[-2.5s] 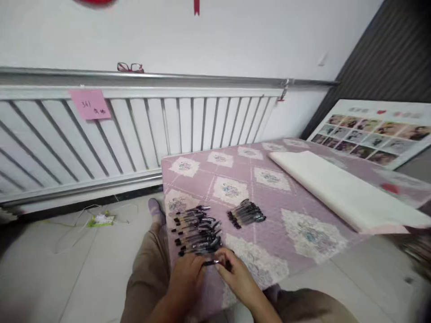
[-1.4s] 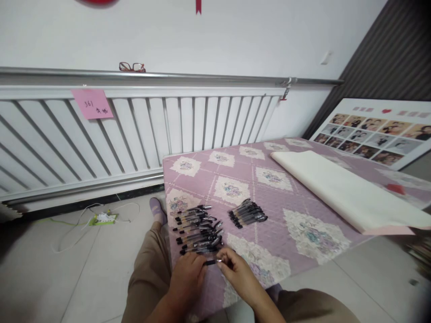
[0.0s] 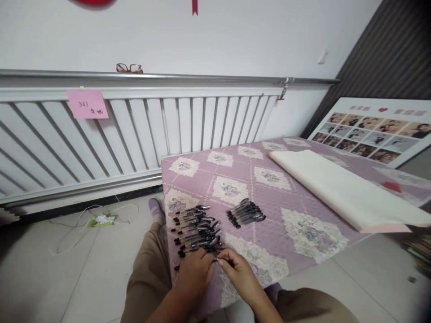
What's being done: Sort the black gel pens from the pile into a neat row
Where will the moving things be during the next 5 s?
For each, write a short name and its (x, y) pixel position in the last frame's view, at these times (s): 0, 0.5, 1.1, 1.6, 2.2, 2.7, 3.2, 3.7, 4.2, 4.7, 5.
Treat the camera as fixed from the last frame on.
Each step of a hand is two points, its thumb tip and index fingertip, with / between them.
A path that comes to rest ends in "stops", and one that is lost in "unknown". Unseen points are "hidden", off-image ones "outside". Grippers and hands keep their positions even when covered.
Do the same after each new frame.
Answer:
black gel pen: (199, 263) (194, 266) (195, 267) (200, 254) stops
black gel pen: hidden hidden hidden hidden (250, 221) (252, 222) (249, 229) (255, 238) (223, 265) (221, 267) (221, 263)
left hand: (209, 263)/(212, 264) (204, 265)/(207, 266) (198, 269)/(204, 264) (201, 264)/(206, 263) (203, 255)/(208, 253) (209, 260)/(215, 259) (205, 260)/(213, 260) (208, 261)/(219, 258) (218, 264)/(220, 262) (215, 266)/(217, 266) (212, 263)/(218, 260)
right hand: (219, 258)/(218, 261) (220, 256)/(218, 257) (222, 263)/(217, 266) (230, 255)/(225, 250) (227, 248)/(221, 244) (263, 224)/(266, 215) (261, 233)/(261, 223) (260, 245)/(256, 242) (230, 267)/(225, 265) (225, 269)/(222, 269) (235, 262)/(231, 263)

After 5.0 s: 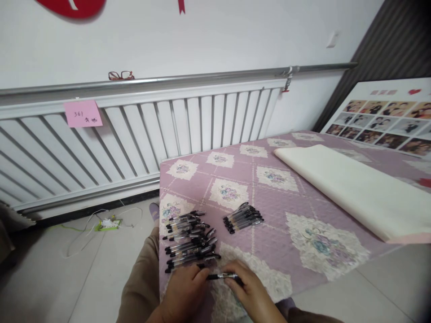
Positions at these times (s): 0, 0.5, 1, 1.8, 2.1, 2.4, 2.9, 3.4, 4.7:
left hand: (201, 276)/(209, 273) (201, 277)/(209, 272) (202, 276)/(209, 272) (205, 282)/(210, 277) (206, 281)/(208, 281) stops
right hand: (227, 277)/(223, 276) (227, 264)/(224, 257) (227, 268)/(229, 271) (218, 277)/(222, 292) (217, 277)/(221, 292) (217, 279)/(222, 294) (215, 279)/(218, 292) (217, 281)/(217, 280) (219, 280)/(215, 282)

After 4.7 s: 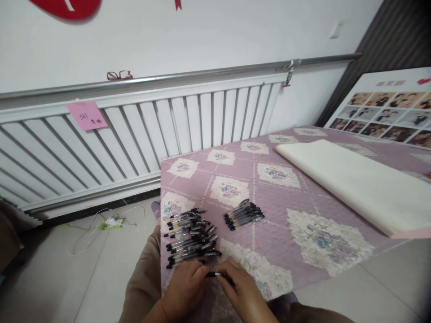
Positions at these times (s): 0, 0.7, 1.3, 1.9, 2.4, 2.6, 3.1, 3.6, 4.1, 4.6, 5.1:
black gel pen: (205, 275) (206, 275) (205, 274) (207, 271) (203, 270) (203, 268) (202, 267) (199, 263) (193, 260) stops
left hand: (204, 275)/(207, 276) (203, 275)/(212, 269) (204, 275)/(213, 269) (207, 274)/(216, 264) (205, 271)/(214, 262) (204, 271)/(213, 262) (201, 272)/(213, 264) (202, 276)/(212, 270) (203, 272)/(208, 271) (197, 284)/(201, 291) (199, 283)/(204, 289)
right hand: (219, 276)/(216, 278) (219, 274)/(216, 277) (218, 274)/(214, 275) (223, 270)/(218, 269) (230, 263)/(227, 261) (226, 267)/(222, 261) (226, 259)/(224, 260) (219, 258)/(214, 255) (227, 264)/(227, 254) (210, 263)/(205, 259) (241, 244)/(239, 242)

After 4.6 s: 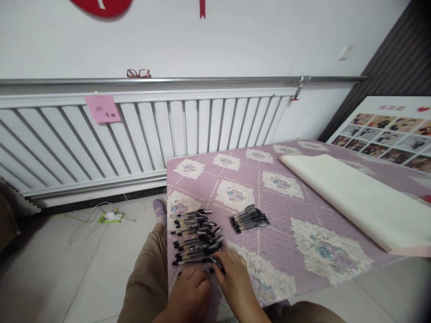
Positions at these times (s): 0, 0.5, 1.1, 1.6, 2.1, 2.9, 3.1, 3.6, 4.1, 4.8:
large pile of black gel pens: (197, 237) (197, 237) (197, 237) (197, 237) (197, 237) (199, 238) (197, 236) (195, 228) (195, 225) (194, 221)
right hand: (217, 264)/(212, 260) (248, 248)/(245, 246) (254, 232)/(252, 220) (254, 236)/(249, 228) (249, 235)/(246, 232) (206, 274)/(205, 232) (204, 269)/(201, 231) (199, 254)/(198, 223) (199, 248)/(200, 219) (200, 241)/(197, 217)

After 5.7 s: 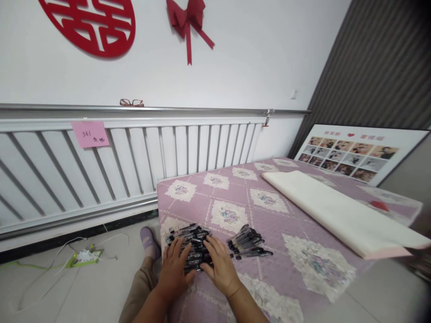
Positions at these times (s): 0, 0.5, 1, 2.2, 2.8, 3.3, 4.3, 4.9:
black gel pen: (255, 254) (252, 256) (244, 258) (249, 259) stops
clear pen cap with black clip: hidden hidden hidden (215, 290) (214, 290) (228, 278) hidden hidden
left hand: (189, 268)/(190, 245) (190, 282)/(199, 264) (202, 298)/(210, 298) (203, 293)/(207, 291) (203, 297)/(205, 298) (199, 293)/(203, 292) stops
right hand: (201, 264)/(202, 241) (259, 256)/(262, 247) (257, 265)/(257, 257) (222, 284)/(219, 278) (221, 283)/(218, 286) (228, 278)/(228, 271) (215, 287)/(218, 304) (216, 286)/(215, 297)

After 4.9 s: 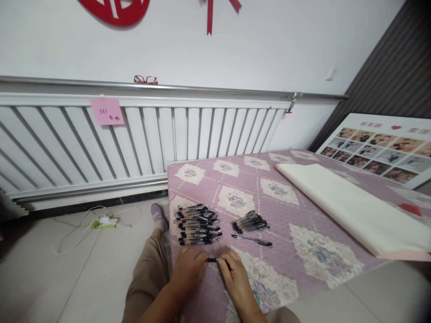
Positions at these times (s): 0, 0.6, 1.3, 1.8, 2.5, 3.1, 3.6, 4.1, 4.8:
right hand: (219, 257)/(218, 266) (218, 258)/(219, 269) (218, 260)/(216, 261) (218, 260)/(216, 264) (219, 258)/(217, 264) (226, 255)/(224, 253) (234, 253)/(232, 250) (227, 255)/(224, 254) (227, 266)/(225, 254)

